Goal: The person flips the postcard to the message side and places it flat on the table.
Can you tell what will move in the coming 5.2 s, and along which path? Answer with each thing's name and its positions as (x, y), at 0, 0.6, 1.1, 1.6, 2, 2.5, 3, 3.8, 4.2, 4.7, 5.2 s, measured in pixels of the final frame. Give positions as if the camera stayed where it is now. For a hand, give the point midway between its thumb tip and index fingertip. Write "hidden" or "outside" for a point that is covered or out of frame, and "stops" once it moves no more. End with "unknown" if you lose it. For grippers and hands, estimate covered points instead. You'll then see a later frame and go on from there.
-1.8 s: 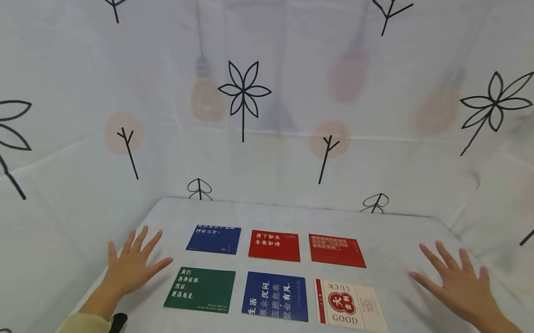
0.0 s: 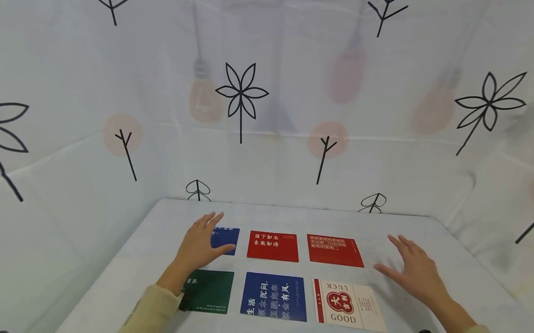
left hand: (234, 231) (248, 232) (259, 232) (268, 234) (276, 234) (287, 235) (297, 239) (313, 243) (319, 245) (323, 245) (324, 246)
right hand: (391, 252) (385, 251) (380, 251) (377, 251) (374, 250) (370, 248) (365, 247) (361, 244) (360, 245) stops

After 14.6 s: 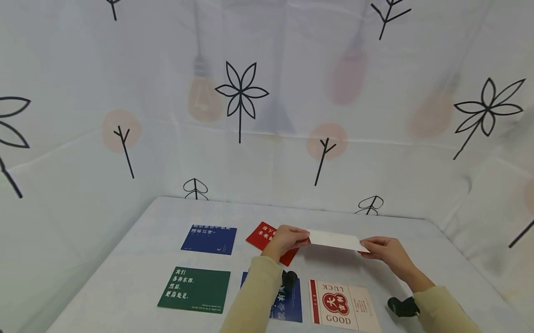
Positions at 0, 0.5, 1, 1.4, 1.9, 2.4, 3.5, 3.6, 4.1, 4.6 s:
red postcard with small boxed characters and white back: (336, 240) (336, 241) (337, 241) (336, 243) (336, 246) (336, 249) (332, 253) stops
left hand: (317, 234) (318, 234) (318, 235) (318, 238) (317, 242) (317, 246) (315, 251) stops
right hand: (369, 243) (370, 243) (370, 241) (369, 242) (368, 244) (368, 248) (365, 255) stops

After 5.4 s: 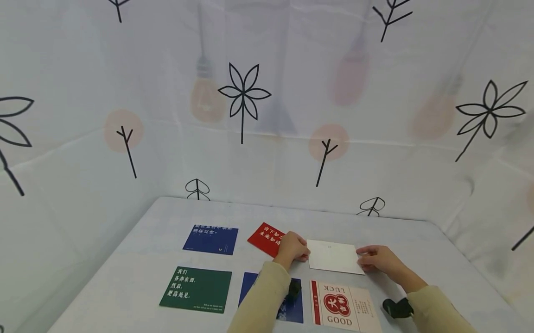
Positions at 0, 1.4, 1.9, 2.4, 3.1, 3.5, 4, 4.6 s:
left hand: (316, 251) (320, 257) (319, 259) (320, 264) (324, 272) (324, 279) (325, 286) (322, 294)
right hand: (367, 259) (374, 265) (373, 269) (374, 276) (374, 285) (376, 291) (377, 298) (377, 303)

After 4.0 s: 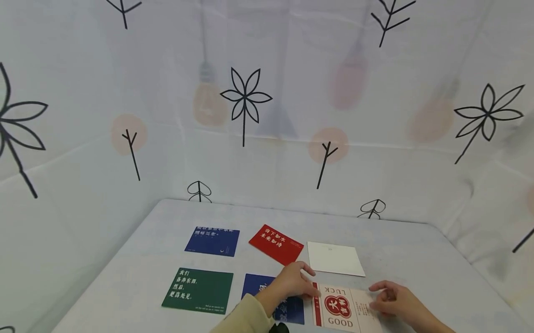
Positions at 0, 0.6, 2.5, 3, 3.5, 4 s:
cream and red GOOD LUCK postcard: (345, 308) (346, 308) (347, 291) (349, 286) (350, 287) (350, 292)
right hand: (377, 299) (378, 304) (384, 299) (389, 291) (389, 291) (387, 295)

